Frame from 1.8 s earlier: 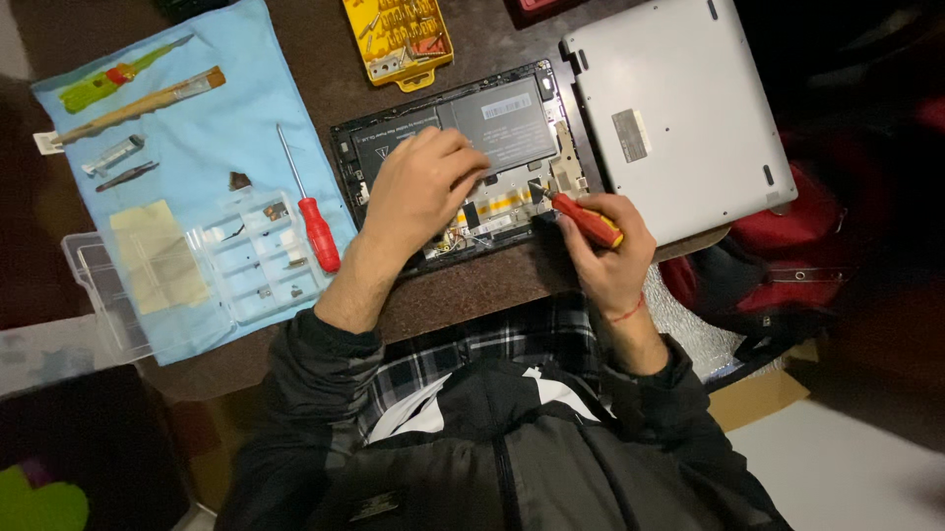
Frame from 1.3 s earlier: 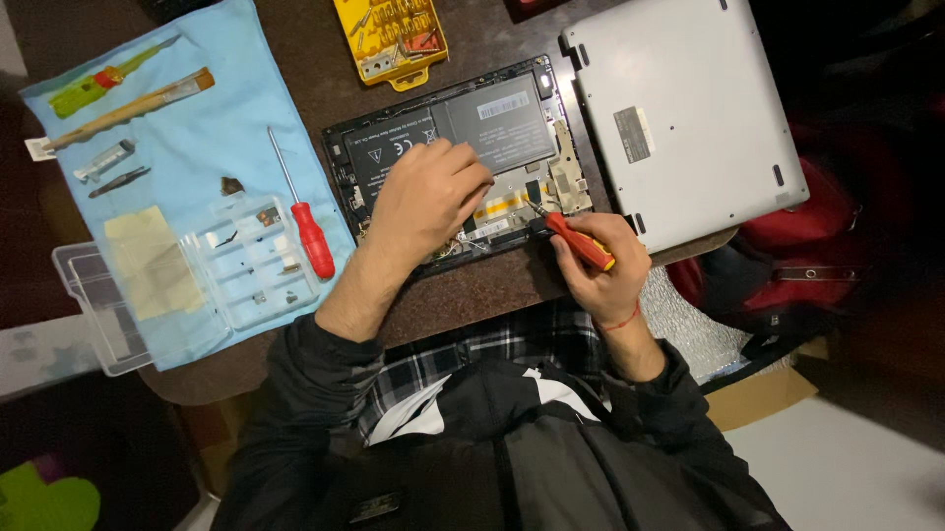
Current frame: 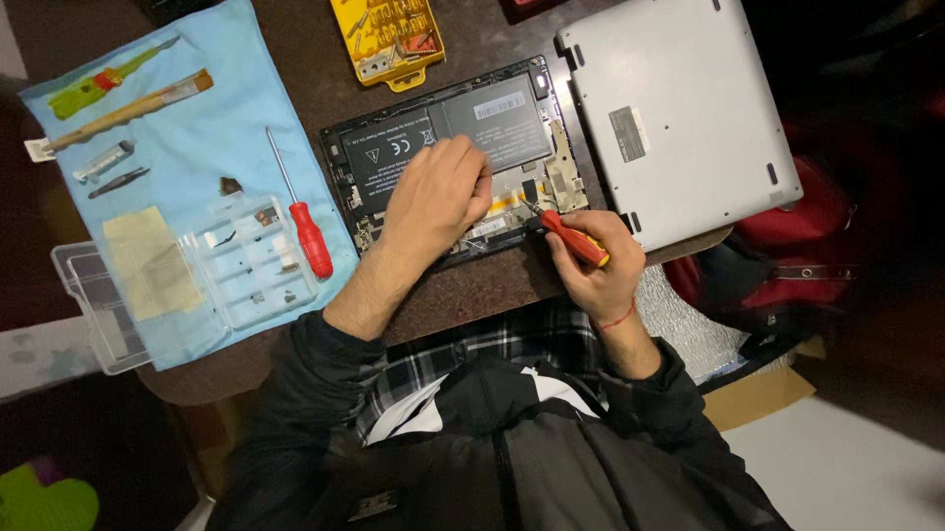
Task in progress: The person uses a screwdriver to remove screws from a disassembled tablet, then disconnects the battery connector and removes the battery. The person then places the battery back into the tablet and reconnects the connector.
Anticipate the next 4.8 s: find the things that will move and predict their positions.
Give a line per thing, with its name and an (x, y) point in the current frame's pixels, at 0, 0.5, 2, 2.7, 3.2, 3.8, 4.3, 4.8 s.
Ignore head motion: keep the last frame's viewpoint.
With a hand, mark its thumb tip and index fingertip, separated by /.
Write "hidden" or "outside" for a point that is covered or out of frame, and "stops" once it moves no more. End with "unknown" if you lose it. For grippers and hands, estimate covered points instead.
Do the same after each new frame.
red and yellow screwdriver: (573, 237) (576, 232) (483, 238) (484, 235) (486, 210) (540, 110) (447, 146) (534, 138)
left hand: (491, 176)/(476, 177) (468, 173)/(469, 156) (223, 286)/(192, 275) (194, 278)/(198, 258) (292, 266)/(283, 248) (362, 265)/(367, 248) (352, 260)/(360, 237) (362, 253)/(367, 238)
right hand: (548, 232)/(566, 220) (547, 229)/(565, 212) (463, 241)/(479, 221) (466, 241)/(483, 222) (459, 225)/(504, 195) (531, 118)/(564, 81) (452, 163)/(461, 132) (523, 153)/(546, 122)

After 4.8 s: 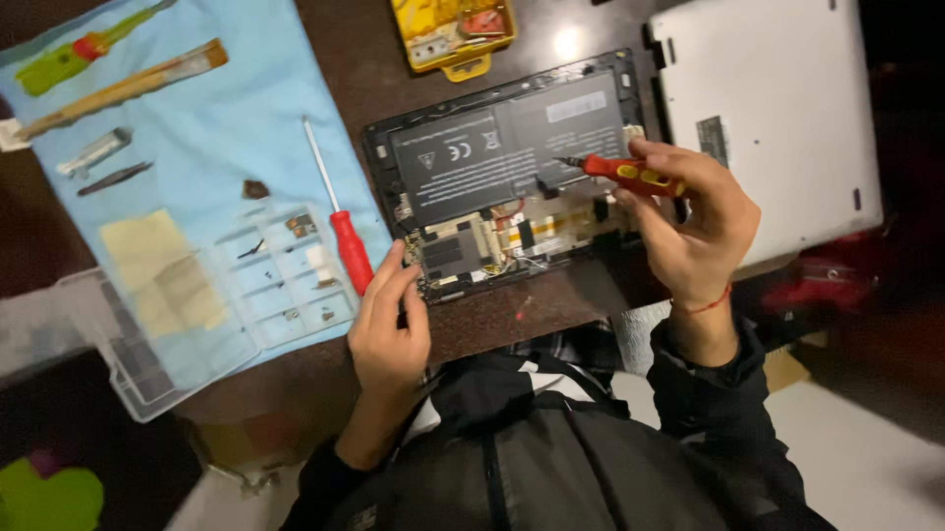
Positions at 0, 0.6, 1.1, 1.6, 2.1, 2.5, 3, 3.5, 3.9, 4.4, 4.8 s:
red and yellow screwdriver: (629, 174) (758, 169) (750, 68) (717, 65) (717, 65) (706, 80) (695, 91) (692, 96) (689, 82) (718, 92) (715, 89)
left hand: (412, 283)/(420, 268) (426, 283)/(426, 268) (416, 288)/(418, 259) (416, 285)/(417, 261) (419, 286)/(421, 260) (420, 287)/(422, 262) (422, 289)/(424, 264) (424, 292)/(427, 266) (426, 293)/(428, 267) (459, 279)/(467, 256) (697, 109)/(744, 75)
right hand: (611, 187)/(649, 159) (737, 176)/(797, 139) (737, 84)/(776, 17) (715, 84)/(722, 26) (717, 79)/(729, 25) (692, 103)/(690, 56) (741, 100)/(683, 68) (718, 96)/(669, 82) (678, 82)/(679, 39) (705, 93)/(742, 20) (710, 97)/(775, 28)

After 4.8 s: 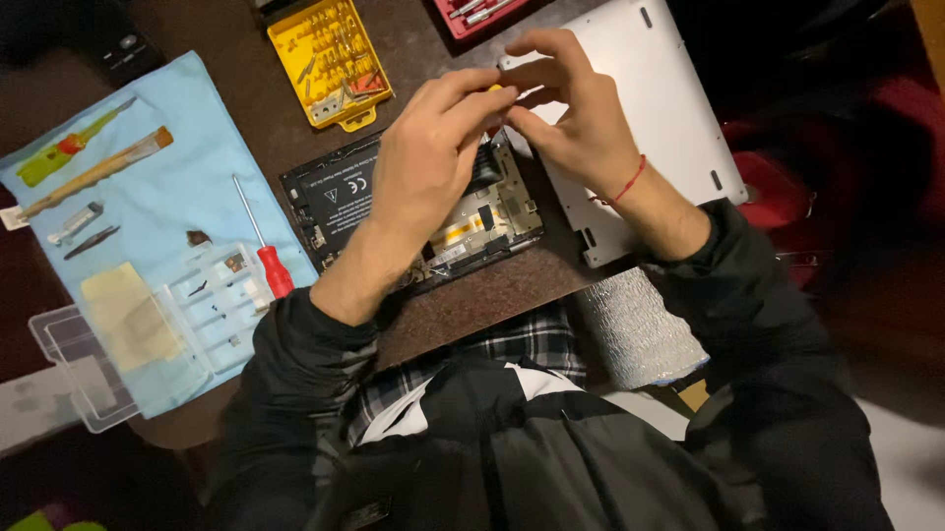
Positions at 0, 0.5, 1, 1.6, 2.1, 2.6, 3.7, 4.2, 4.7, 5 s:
left hand: (490, 120)/(509, 89) (452, 106)/(506, 78) (509, 93)/(502, 76) (511, 101)/(510, 85) (460, 106)/(524, 65) (507, 92)/(513, 84) (514, 109)/(522, 83) (483, 104)/(529, 69) (524, 116)/(520, 98) (506, 104)/(534, 82)
right hand: (504, 110)/(514, 52) (501, 254)/(496, 244) stops

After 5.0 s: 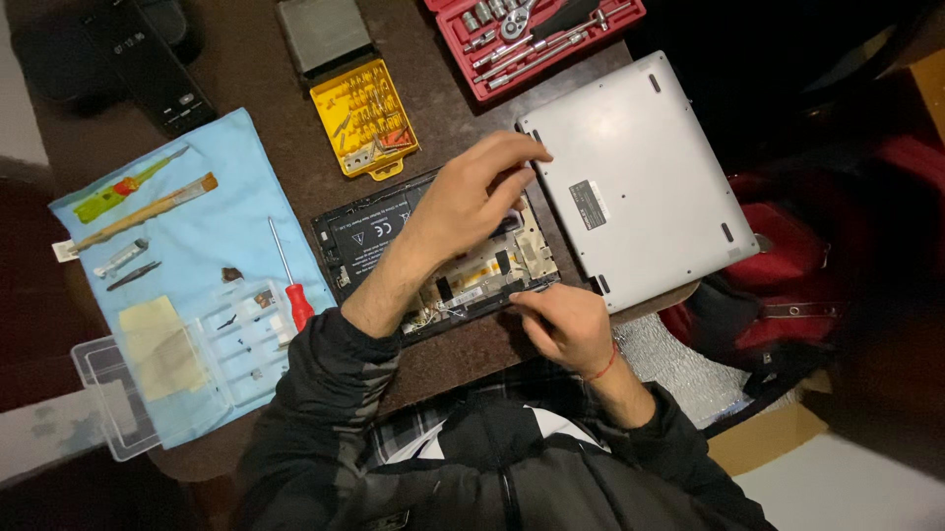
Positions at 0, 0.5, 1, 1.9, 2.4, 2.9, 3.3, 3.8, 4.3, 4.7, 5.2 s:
red and yellow screwdriver: (515, 168) (503, 168) (517, 162) (501, 162) (489, 150) (424, 177) (354, 271) (385, 326) (382, 331) (419, 310) (432, 295)
left hand: (525, 170)/(551, 151) (544, 183)/(523, 157) (518, 161)/(541, 139) (493, 165)/(523, 139) (484, 152)/(510, 126) (417, 189)/(437, 158) (366, 297)/(357, 284) (393, 357)/(402, 353) (392, 372)/(399, 360) (321, 321)/(328, 292) (345, 302)/(364, 280)
right hand: (521, 308)/(513, 300) (519, 306)/(510, 299) (521, 305)/(512, 300) (523, 305)/(513, 298) (520, 304)/(513, 297) (517, 307)/(508, 299) (486, 317)/(473, 306) (392, 319)/(366, 307) (387, 315)/(365, 315) (391, 317)/(398, 290) (407, 310)/(417, 278)

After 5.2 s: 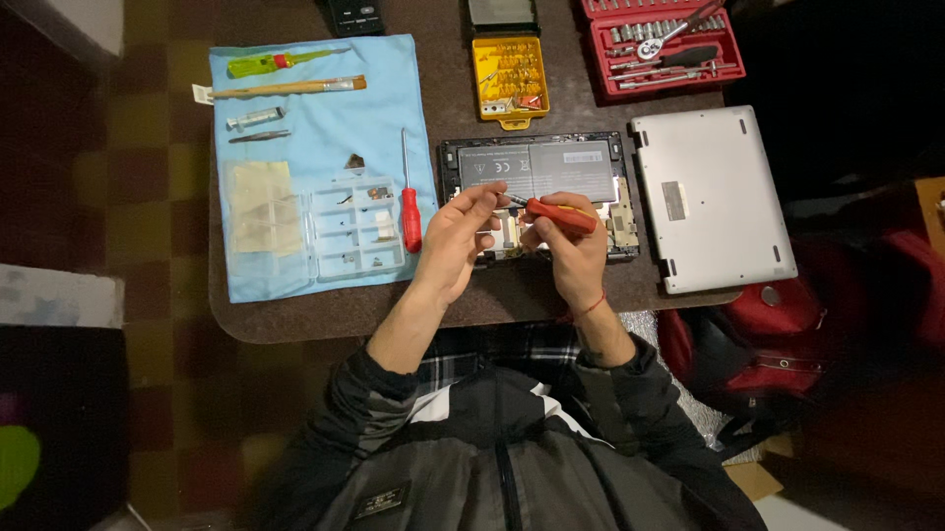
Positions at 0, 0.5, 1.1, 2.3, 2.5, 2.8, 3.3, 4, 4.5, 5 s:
red and yellow screwdriver: (560, 214) (548, 219) (505, 260) (531, 241) (571, 224) (667, 170) (643, 88) (635, 95) (637, 91) (611, 96)
left hand: (491, 194)/(503, 186) (460, 202)/(465, 199) (329, 219)/(336, 215) (393, 207)/(405, 198) (453, 223)/(465, 214) (475, 232)/(483, 212) (461, 231)/(466, 207) stops
right hand: (536, 219)/(548, 198) (535, 221)/(546, 199) (480, 260)/(483, 242) (508, 230)/(515, 219) (547, 228)/(604, 192) (660, 177)/(692, 139) (645, 94)/(653, 63) (636, 98)/(641, 73) (640, 95)/(640, 66) (598, 101)/(598, 67)

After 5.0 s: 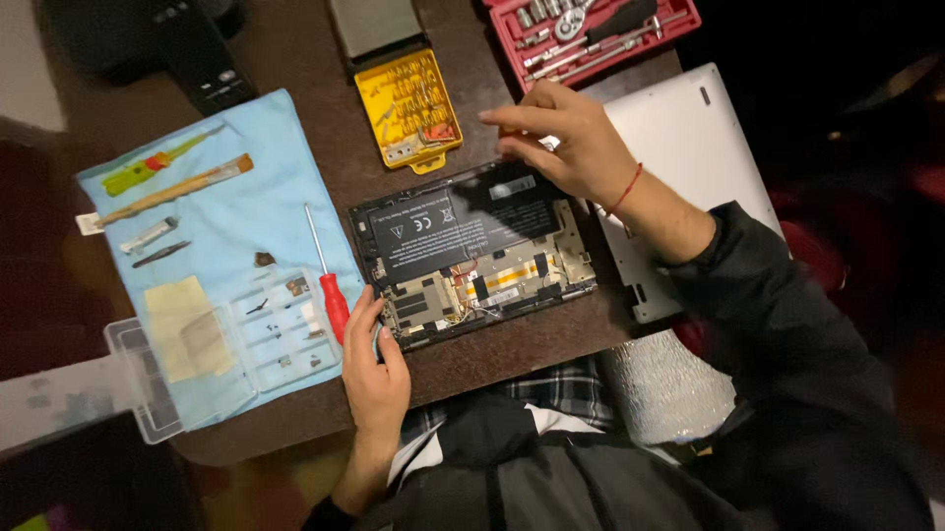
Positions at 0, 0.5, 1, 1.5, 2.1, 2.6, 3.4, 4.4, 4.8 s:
right hand: (498, 146)/(482, 114) (497, 149)/(486, 123) (508, 149)/(482, 139) (496, 140)/(475, 135) (528, 121)/(482, 109) (540, 133)/(492, 116) (548, 137)/(496, 119) (501, 166)/(499, 139) (506, 169)/(497, 143)

